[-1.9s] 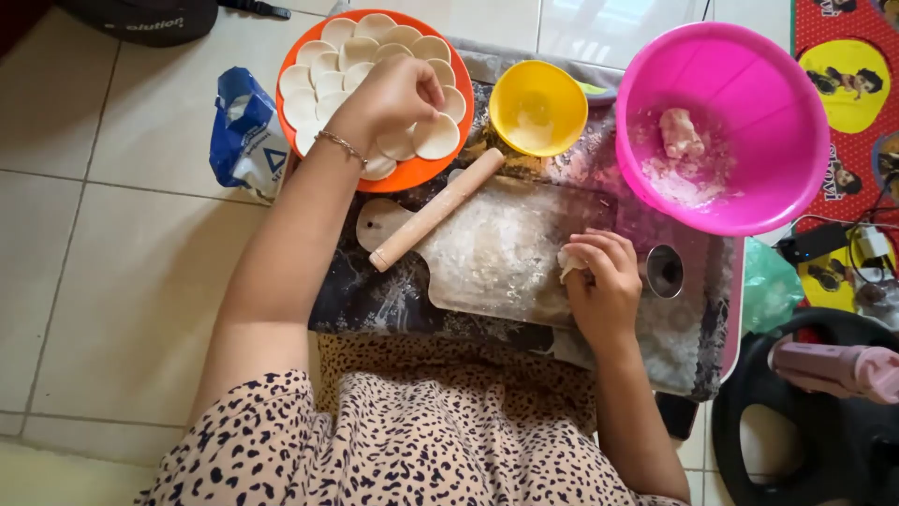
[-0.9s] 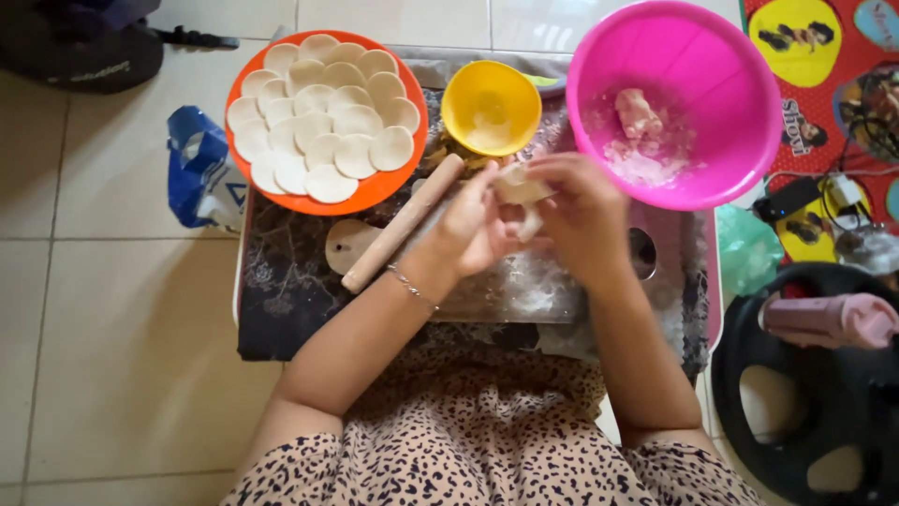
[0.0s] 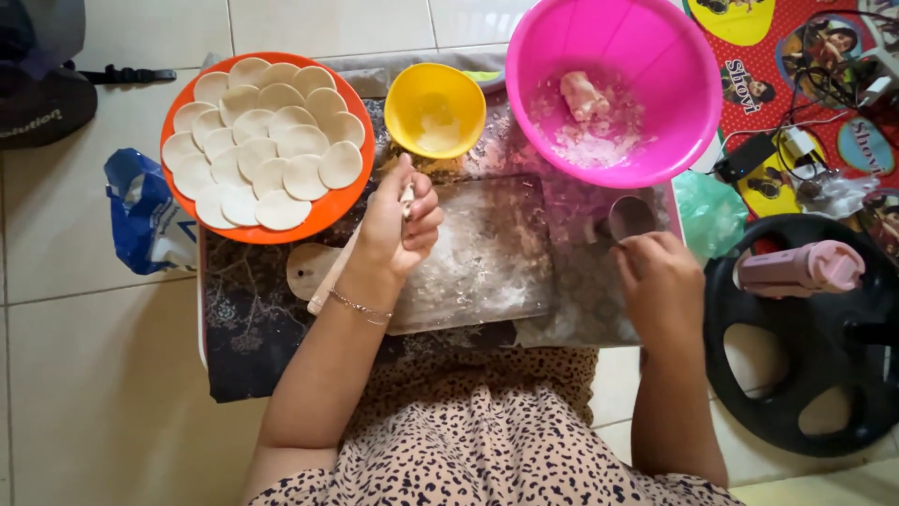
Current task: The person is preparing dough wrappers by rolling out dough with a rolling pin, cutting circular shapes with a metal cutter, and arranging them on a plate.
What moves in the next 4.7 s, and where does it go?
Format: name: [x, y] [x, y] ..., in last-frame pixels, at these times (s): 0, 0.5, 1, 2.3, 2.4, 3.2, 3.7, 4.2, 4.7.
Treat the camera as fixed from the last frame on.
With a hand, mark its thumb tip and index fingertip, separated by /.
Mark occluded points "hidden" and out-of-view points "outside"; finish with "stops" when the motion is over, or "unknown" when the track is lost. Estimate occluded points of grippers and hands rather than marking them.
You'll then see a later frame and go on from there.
dough scraps / small dough ball: [407, 201] [422, 219] hidden [412, 200] [413, 200] [413, 200] [414, 202] [415, 202] [422, 223]
floury lump of dough: [583, 96] [583, 96] [581, 87] [571, 94] [575, 96] [571, 91] [569, 92] [571, 98] [559, 91]
left hand: [402, 151]/[418, 188] [424, 178]/[449, 173] [388, 161]/[397, 210] [407, 163]/[410, 204] [406, 163]/[411, 205] [405, 162]/[412, 202] [407, 164]/[415, 203] [408, 162]/[418, 202] [424, 187]/[448, 174]
right hand: [614, 252]/[619, 248] [637, 208]/[654, 193] [568, 116]/[614, 121] [612, 101]/[598, 108] [602, 112]/[606, 115] [592, 98]/[601, 107] [589, 87]/[586, 87] [596, 92]/[595, 110] [600, 102]/[602, 102]

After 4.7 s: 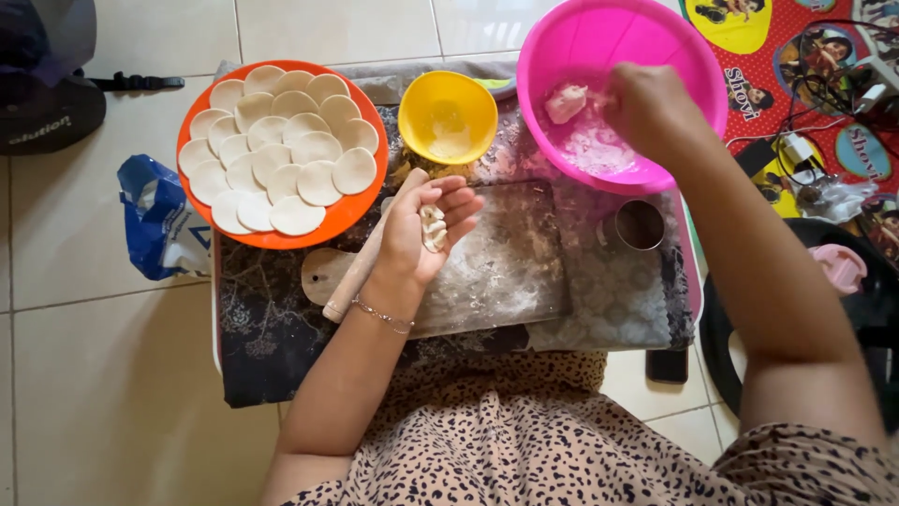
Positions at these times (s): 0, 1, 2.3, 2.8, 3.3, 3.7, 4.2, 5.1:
dough scraps / small dough ball: [433, 228] hidden [513, 188] [530, 198] [487, 202] hidden hidden hidden
left hand: [435, 192]/[458, 179] [425, 177]/[443, 224] [397, 162]/[464, 155] [393, 161]/[456, 152] [394, 164]/[450, 156] [393, 168]/[446, 164] stops
right hand: [608, 109]/[609, 109] [438, 250]/[444, 215] [531, 148]/[485, 158] [556, 150]/[535, 216] [487, 196]/[475, 183] [498, 187]/[485, 173] [556, 150]/[539, 207] [551, 147]/[538, 206]

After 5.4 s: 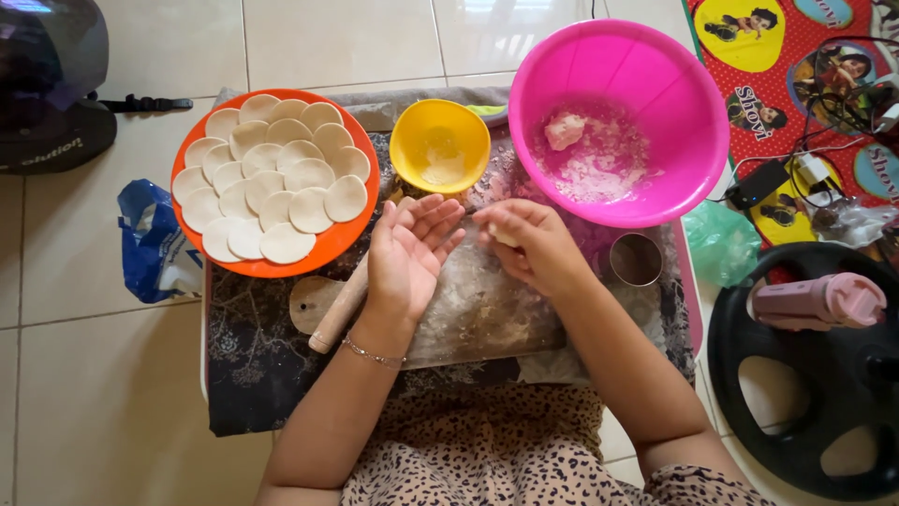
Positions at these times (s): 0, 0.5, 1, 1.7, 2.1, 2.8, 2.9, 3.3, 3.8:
right hand: [498, 208]/[485, 217] [541, 181]/[541, 244] [528, 182]/[526, 235] [510, 194]/[496, 226] [541, 183]/[529, 246] [540, 190]/[528, 255] [552, 184]/[532, 247] [485, 219]/[480, 219] [470, 225]/[468, 230]

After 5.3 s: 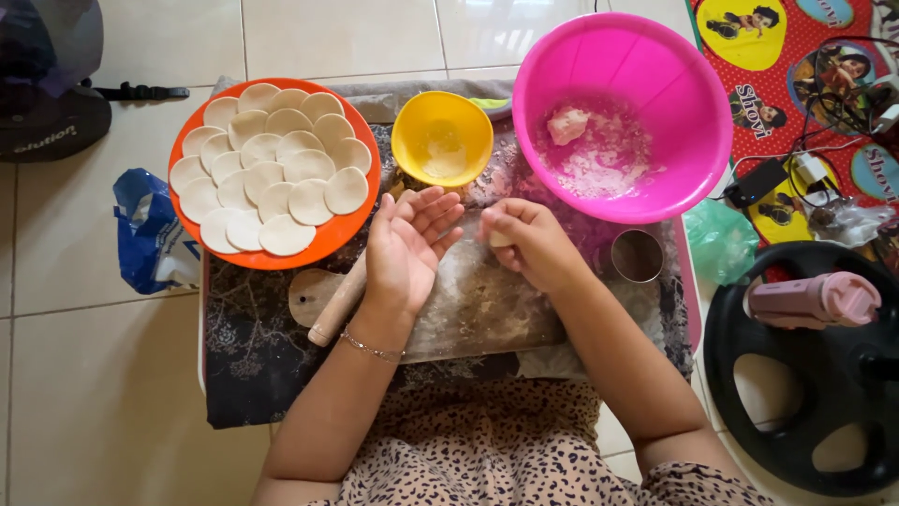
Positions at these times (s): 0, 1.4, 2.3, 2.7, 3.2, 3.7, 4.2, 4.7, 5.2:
dough scraps / small dough ball: [500, 236] hidden [470, 246] [447, 247] [457, 246] [452, 249] [447, 252] [439, 243] [420, 258]
left hand: [380, 192]/[436, 188] [380, 192]/[435, 188] [458, 209]/[488, 220] [452, 211]/[465, 213] [457, 232]/[470, 230] [435, 202]/[444, 230] [449, 207]/[459, 195] [424, 210]/[437, 213] [393, 184]/[421, 242]
right hand: [489, 209]/[487, 221] [514, 191]/[506, 246] [439, 273]/[453, 220] [488, 228]/[485, 207] [495, 219]/[488, 200] [494, 220]/[487, 203] [495, 219]/[488, 206] [497, 217]/[489, 202] [499, 212]/[493, 192]

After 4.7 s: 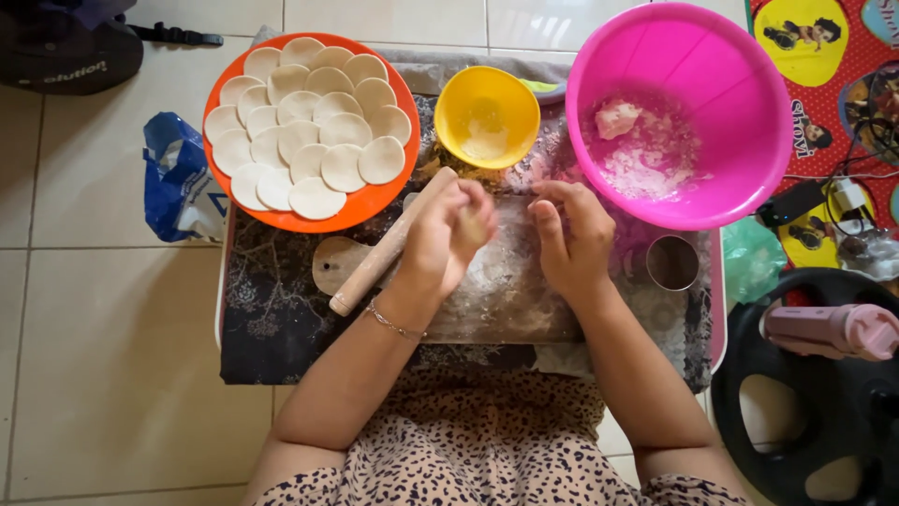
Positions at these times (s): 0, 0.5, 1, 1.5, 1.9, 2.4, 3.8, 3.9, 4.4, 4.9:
dough scraps / small dough ball: [473, 225] [454, 238] [481, 214] [469, 224] [459, 232] [484, 212] [453, 223] [478, 208] [465, 215] [451, 223]
left hand: [463, 188]/[475, 194] [437, 157]/[457, 222] [474, 182]/[480, 186] [436, 163]/[438, 227] [443, 167]/[469, 196] [466, 190]/[485, 180] [438, 163]/[453, 213] [478, 198]/[476, 180] [413, 161]/[428, 219] [444, 167]/[460, 201]

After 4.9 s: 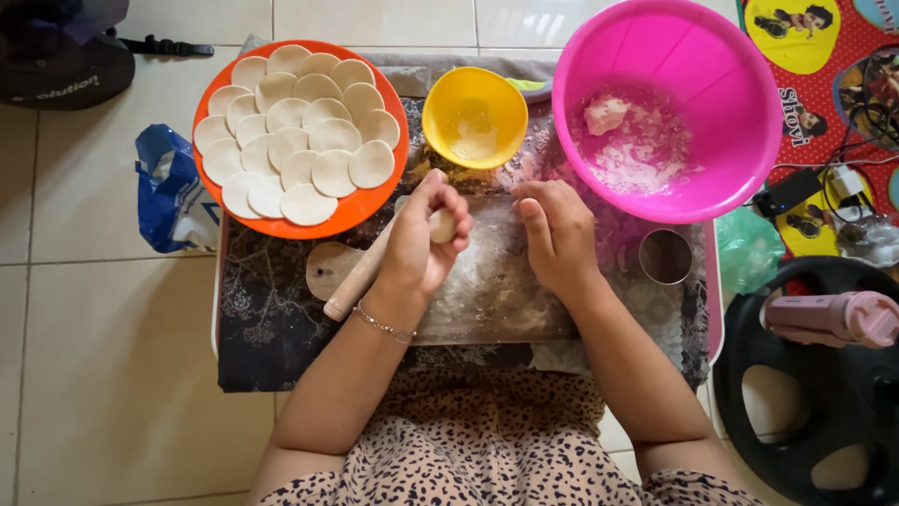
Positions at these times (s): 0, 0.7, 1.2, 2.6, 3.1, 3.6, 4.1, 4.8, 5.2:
dough scraps / small dough ball: [441, 225] [438, 213] [461, 214] hidden [430, 228] [480, 208] [548, 215] hidden hidden
left hand: [432, 170]/[449, 202] [419, 163]/[447, 195] [448, 192]/[469, 189] [397, 166]/[423, 224] [406, 166]/[433, 214] [437, 176]/[487, 177] [293, 189]/[290, 177] [240, 200]/[230, 202] [213, 173]/[207, 179]
right hand: [531, 201]/[512, 190] [530, 202]/[511, 193] [526, 204]/[510, 193] [524, 205]/[507, 197] [523, 205]/[508, 198] [468, 250]/[483, 200] [552, 194]/[535, 209] [578, 171]/[559, 232] [567, 172]/[553, 226]

